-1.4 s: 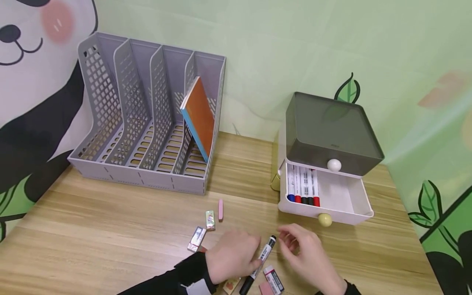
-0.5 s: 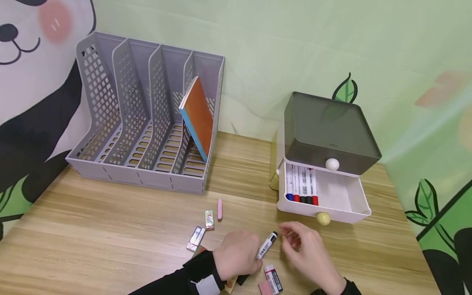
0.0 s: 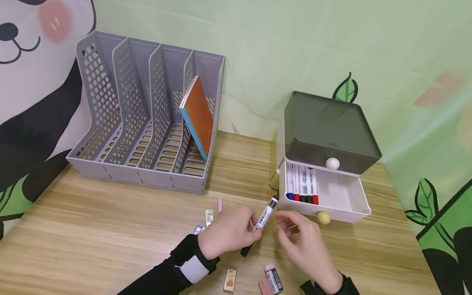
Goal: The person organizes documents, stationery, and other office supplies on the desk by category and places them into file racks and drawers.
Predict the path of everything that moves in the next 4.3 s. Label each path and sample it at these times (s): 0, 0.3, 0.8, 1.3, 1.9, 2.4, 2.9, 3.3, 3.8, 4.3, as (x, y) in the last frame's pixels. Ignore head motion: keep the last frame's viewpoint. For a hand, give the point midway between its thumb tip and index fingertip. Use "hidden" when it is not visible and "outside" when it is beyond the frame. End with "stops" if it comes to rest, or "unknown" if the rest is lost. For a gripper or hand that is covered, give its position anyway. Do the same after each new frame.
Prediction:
black-capped white marker: (260, 225) (265, 199) (272, 196) (276, 197) (295, 195) (323, 198) (332, 192) (329, 185) (320, 184) (319, 180)
left hand: (254, 225) (258, 202) (264, 199) (266, 198) (265, 194) (279, 190) (293, 193) (290, 195) (289, 195) (283, 192)
right hand: (272, 216) (271, 194) (265, 186) (266, 185) (284, 179) (303, 181) (311, 183) (316, 180) (313, 183) (321, 185)

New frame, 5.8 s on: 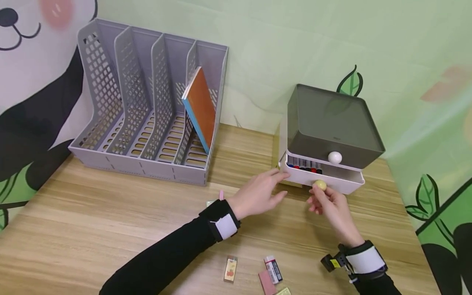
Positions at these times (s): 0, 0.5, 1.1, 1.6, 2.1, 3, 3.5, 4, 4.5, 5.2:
yellow drawer with dark knob: (296, 182) (296, 182) (296, 182) (296, 182) (296, 182) (308, 179) (309, 184) (311, 198) stops
yellow-green sleeved eraser: (284, 292) (284, 292) (283, 293) (271, 281) (240, 236) (236, 235) stops
left hand: (282, 181) (279, 191) (284, 283) (269, 276) (240, 234) (271, 174) (271, 182) (269, 203) (264, 203) (226, 212)
right hand: (304, 185) (302, 174) (299, 190) (297, 191) (297, 191) (296, 184) (297, 191) (299, 215) (292, 230) (239, 225)

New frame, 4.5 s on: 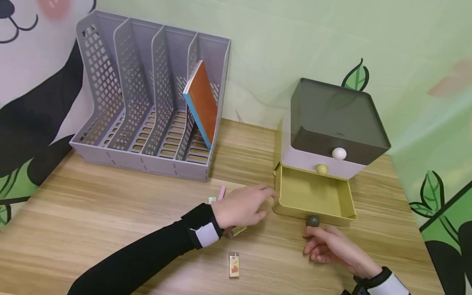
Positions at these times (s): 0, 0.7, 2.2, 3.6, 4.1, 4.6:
yellow-green sleeved eraser: (237, 231) (237, 231) (265, 196) (294, 186) (286, 188) (283, 191)
left hand: (266, 200) (228, 208) (258, 189) (275, 186) (271, 190) (266, 187)
right hand: (294, 227) (240, 221) (261, 196) (289, 179) (283, 182) (280, 183)

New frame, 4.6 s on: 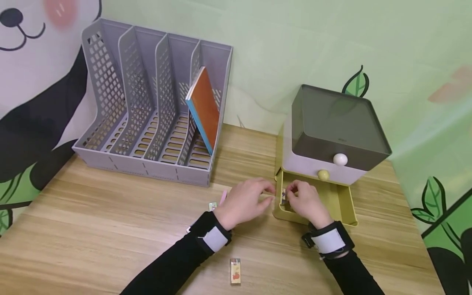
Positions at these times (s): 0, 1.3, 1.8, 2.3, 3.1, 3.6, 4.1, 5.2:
slim light pink eraser: (223, 197) hidden hidden hidden (249, 186) (257, 186) (259, 187) (298, 186)
left hand: (267, 191) (227, 196) (226, 198) (225, 198) (248, 180) (255, 186) (258, 186) (268, 191)
right hand: (281, 188) (246, 193) (245, 194) (247, 192) (257, 185) (253, 187) (255, 186) (291, 183)

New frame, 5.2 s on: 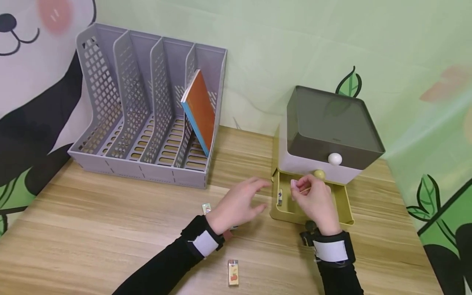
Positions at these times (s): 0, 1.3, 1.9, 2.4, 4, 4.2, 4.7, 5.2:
slim light pink eraser: (294, 186) hidden (285, 197) stops
white eraser in black and red sleeve: (230, 220) (230, 220) (230, 220) (230, 220) (233, 218) (237, 216) (250, 203) (270, 194)
left hand: (264, 191) (245, 190) (226, 189) (223, 193) (219, 198) (220, 198) (229, 189) (240, 186)
right hand: (287, 183) (270, 187) (237, 206) (228, 209) (230, 212) (232, 210) (245, 197) (263, 188)

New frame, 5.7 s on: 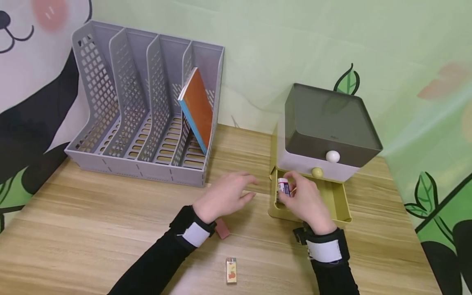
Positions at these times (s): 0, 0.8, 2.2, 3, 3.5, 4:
white eraser in black and red sleeve: (284, 188) (297, 191) (290, 197) stops
left hand: (253, 186) (269, 195) (264, 193) (225, 189) (207, 197) (204, 201)
right hand: (277, 183) (288, 185) (281, 189) (247, 192) (224, 209) (218, 224)

